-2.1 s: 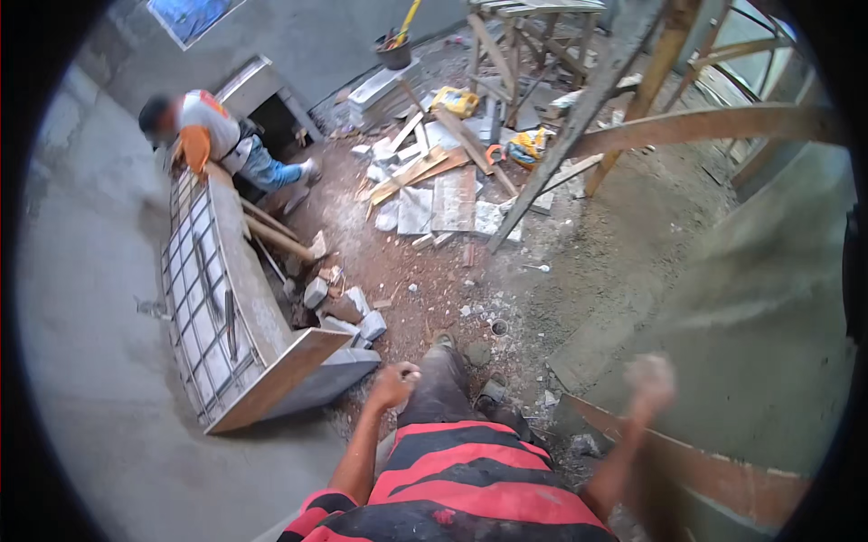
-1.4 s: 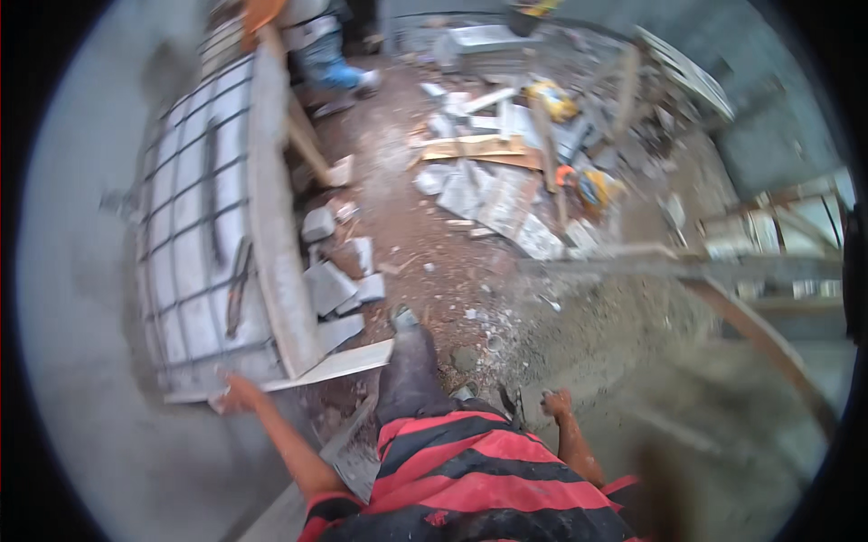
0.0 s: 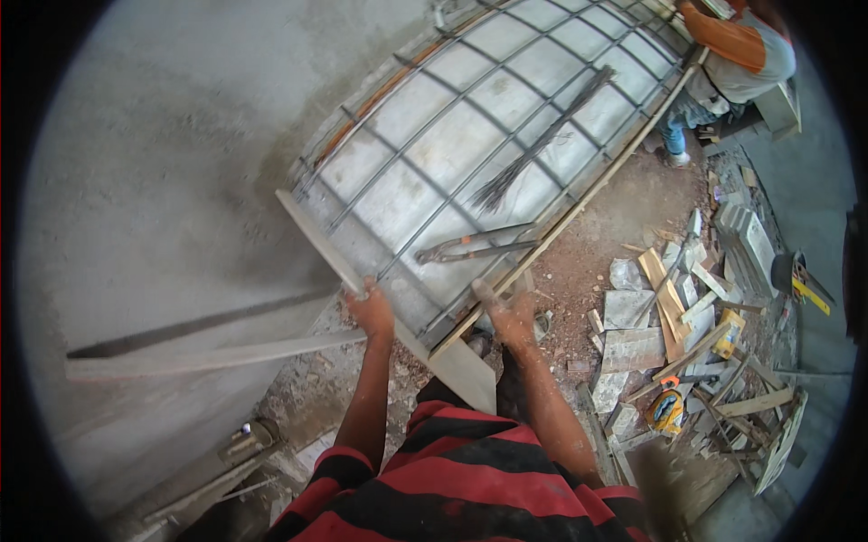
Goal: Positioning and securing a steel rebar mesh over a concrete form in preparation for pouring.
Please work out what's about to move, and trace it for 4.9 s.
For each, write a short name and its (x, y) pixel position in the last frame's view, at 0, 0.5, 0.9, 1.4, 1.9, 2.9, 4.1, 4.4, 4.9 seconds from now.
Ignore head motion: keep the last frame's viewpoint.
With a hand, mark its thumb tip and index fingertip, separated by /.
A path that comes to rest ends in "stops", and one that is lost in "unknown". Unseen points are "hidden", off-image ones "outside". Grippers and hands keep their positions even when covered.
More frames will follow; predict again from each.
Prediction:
left hand: (367, 276)/(355, 280) (365, 281)/(350, 278) (367, 276)/(348, 279) (367, 273)/(346, 277) (363, 273)/(346, 276) (361, 267)/(338, 275) stops

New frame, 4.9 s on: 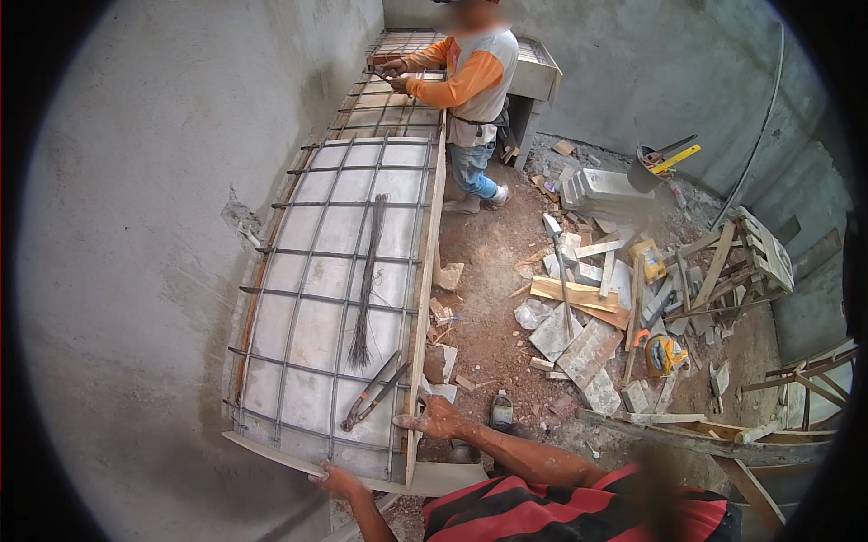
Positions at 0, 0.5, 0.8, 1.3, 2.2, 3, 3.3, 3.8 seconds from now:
left hand: (320, 460)/(308, 476) (320, 460)/(308, 475) (320, 459)/(307, 475) (322, 463)/(311, 474) (324, 464)/(313, 468) (330, 457)/(318, 473) (327, 455)/(316, 468) (300, 400)/(278, 400)

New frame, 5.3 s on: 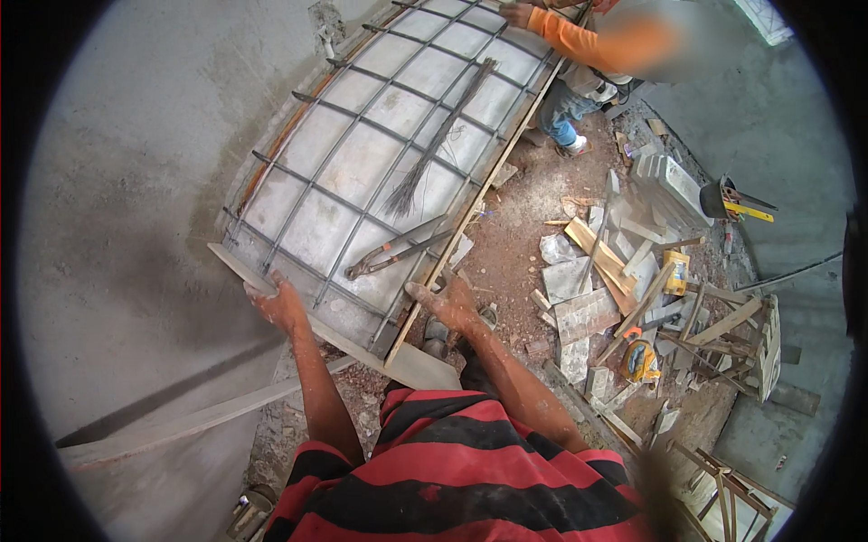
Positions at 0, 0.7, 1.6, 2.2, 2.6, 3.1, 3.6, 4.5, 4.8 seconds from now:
bundle of dark tie wire: (439, 137) (439, 137) (446, 113) (249, 192) (233, 218) (255, 203) stops
left hand: (275, 269)/(245, 283) (267, 266)/(241, 275) (447, 132)/(429, 126) (269, 190)/(262, 200) (246, 233)/(230, 234) (257, 231)/(244, 223) (289, 253)/(279, 247) (284, 257)/(293, 268) (287, 253)/(294, 264)
right hand: (411, 288)/(434, 269) (410, 290)/(428, 273) (406, 293)/(423, 290) (410, 287)/(421, 273) (414, 286)/(427, 273) (414, 284)/(430, 267) stops

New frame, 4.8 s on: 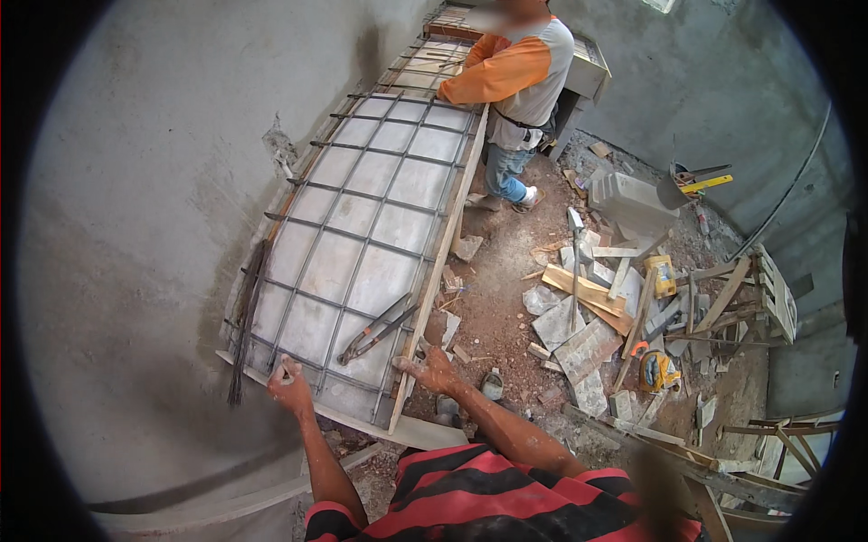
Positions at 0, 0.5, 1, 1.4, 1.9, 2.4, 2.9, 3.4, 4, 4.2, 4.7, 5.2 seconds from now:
left hand: (285, 355)/(294, 365) (289, 357)/(294, 363) (293, 358)/(293, 368) (293, 356)/(293, 367) (293, 356)/(293, 366) (292, 357)/(291, 361) (293, 356)/(293, 366) (291, 356)/(294, 364) (546, 388)/(549, 383) (641, 341)/(634, 321) (646, 324)/(654, 312) (616, 311)/(621, 305)
right hand: (397, 362)/(409, 345) (395, 362)/(407, 351) (396, 363)/(408, 350) (396, 363)/(409, 347) (397, 364)/(411, 346) (396, 363)/(410, 347) (397, 362)/(409, 348) (397, 362)/(408, 353) (431, 280)/(434, 255) (410, 215)/(408, 190) (415, 232)/(414, 227) (463, 303)/(465, 298)

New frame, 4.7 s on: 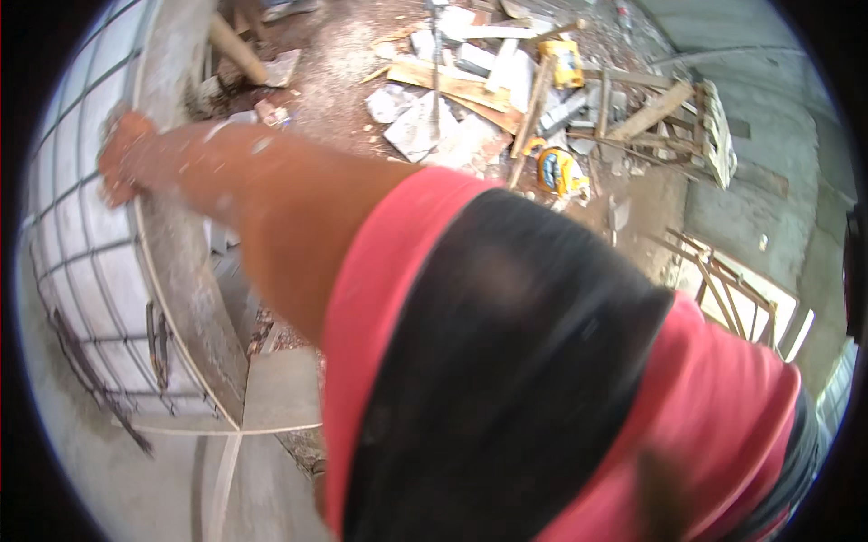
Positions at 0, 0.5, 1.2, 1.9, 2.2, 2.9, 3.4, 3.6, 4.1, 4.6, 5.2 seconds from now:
left hand: (453, 416)/(487, 352) (390, 344)/(412, 287) (368, 354)/(398, 293) (438, 401)/(477, 331) (450, 526)/(499, 457) (314, 481)/(320, 428) (384, 388)/(387, 364) (354, 417)/(361, 412) (202, 446)/(206, 451) (202, 424)/(206, 420) (209, 435)/(233, 440)
right hand: (109, 211)/(111, 196) (230, 209)/(233, 196) (96, 230)/(98, 200) (94, 218)/(99, 190) (83, 223)/(86, 185) (96, 219)/(84, 183) (97, 203)/(88, 169) (101, 197)/(90, 166) (105, 189)/(90, 164) (104, 188)/(93, 158) (108, 222)/(100, 188)

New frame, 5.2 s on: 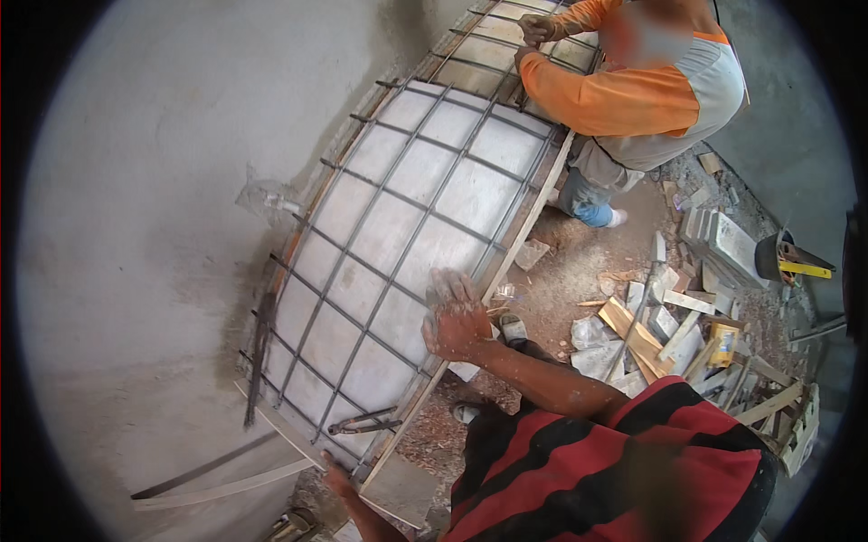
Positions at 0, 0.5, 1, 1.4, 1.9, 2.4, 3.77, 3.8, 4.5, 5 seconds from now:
left hand: (326, 447)/(331, 460) (319, 445)/(327, 460) (324, 449)/(325, 457) (325, 483)/(332, 474) (370, 394)/(379, 388) (358, 412)/(363, 398) (328, 364)/(338, 357) (323, 370)/(330, 363) (330, 452)/(341, 473) (324, 450)/(335, 464)
right hand: (431, 322)/(436, 288) (430, 324)/(433, 287) (432, 313)/(434, 276) (434, 309)/(435, 280) (391, 124)/(377, 130) (361, 117)/(349, 123) (468, 218)/(468, 190) (469, 217)/(470, 190) (471, 211)/(483, 191) (473, 200)/(483, 171)

